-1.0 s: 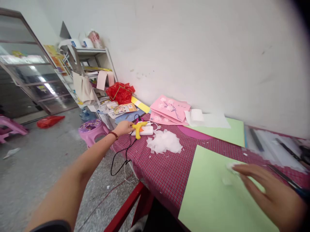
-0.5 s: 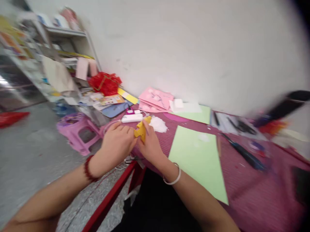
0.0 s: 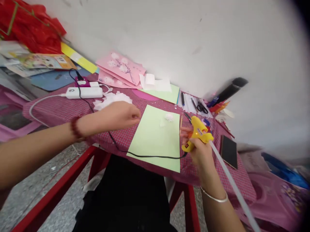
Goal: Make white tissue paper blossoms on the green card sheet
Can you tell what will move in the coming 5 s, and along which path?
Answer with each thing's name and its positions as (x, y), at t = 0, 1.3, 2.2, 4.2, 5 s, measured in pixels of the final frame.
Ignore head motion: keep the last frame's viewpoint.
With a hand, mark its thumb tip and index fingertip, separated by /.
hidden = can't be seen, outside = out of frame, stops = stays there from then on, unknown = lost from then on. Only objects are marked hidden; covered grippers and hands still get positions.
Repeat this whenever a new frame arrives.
yellow hot glue gun: (199, 131) (177, 131) (179, 130) stops
left hand: (136, 120)/(136, 121) (170, 118)/(170, 117) (171, 117)/(170, 118) unknown
right hand: (187, 138)/(187, 127) (174, 131)/(177, 133) (174, 131)/(179, 132) (175, 134)/(178, 133) (175, 133)/(177, 131)

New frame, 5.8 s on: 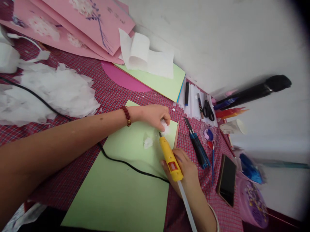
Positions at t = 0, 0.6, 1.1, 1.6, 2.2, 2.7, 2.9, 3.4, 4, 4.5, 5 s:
yellow hot glue gun: (170, 159) (170, 155) (171, 156) (173, 156) (197, 155) (43, 68) hidden outside outside stops
white tissue paper petal: (148, 142) (148, 142) (148, 142) (148, 142) (148, 142) (148, 142) (148, 142) (148, 142) (148, 142) (146, 133) hidden
left hand: (162, 130)/(166, 127) (162, 117)/(165, 118) (166, 107)/(163, 113) (162, 125)/(160, 123) unknown
right hand: (164, 160)/(167, 159) (163, 155)/(167, 156) (163, 155)/(170, 160) (166, 158)/(173, 164) (201, 166)/(182, 164) unknown

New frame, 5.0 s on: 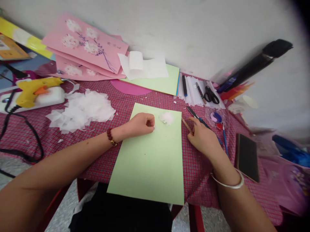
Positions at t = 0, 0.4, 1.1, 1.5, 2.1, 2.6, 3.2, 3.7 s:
thin wooden stick: (187, 127) (191, 126) (197, 134) (191, 131) (188, 128) (193, 133) (188, 134) (184, 135)
white tissue paper petal: hidden hidden (165, 108) (159, 113) (164, 123) (165, 124) hidden hidden
left hand: (151, 128)/(151, 128) (152, 123)/(154, 124) (161, 107)/(162, 108) (156, 112)/(156, 111) (159, 121)/(162, 123) stops
right hand: (192, 132)/(190, 119) (193, 133)/(187, 123) (189, 128)/(186, 132) (183, 126)/(179, 132) (183, 123)/(179, 127) (186, 126)/(183, 132) (180, 128)/(177, 136) (178, 130)/(175, 137)

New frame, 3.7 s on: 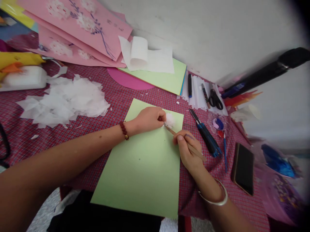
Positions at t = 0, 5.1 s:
left hand: (161, 122)/(163, 123) (50, 109)/(49, 107)

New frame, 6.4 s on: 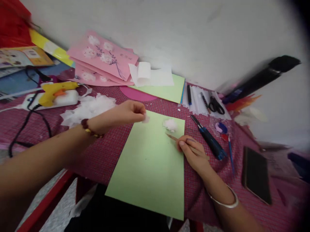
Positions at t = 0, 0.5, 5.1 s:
thin wooden stick: (187, 146) (186, 138) hidden
white tissue paper petal: (146, 119) (164, 123) hidden
left hand: (143, 119)/(142, 121) (157, 128)/(158, 131) (67, 115)/(69, 115)
right hand: (179, 140)/(179, 149) (179, 135)/(176, 140) unknown

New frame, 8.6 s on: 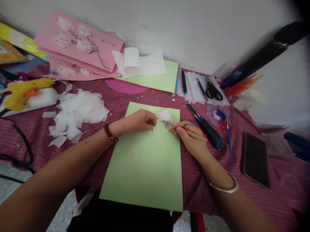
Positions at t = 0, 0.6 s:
white tissue paper petal: (152, 130) (163, 121)
left hand: (149, 126)/(153, 128) (158, 122)/(158, 124)

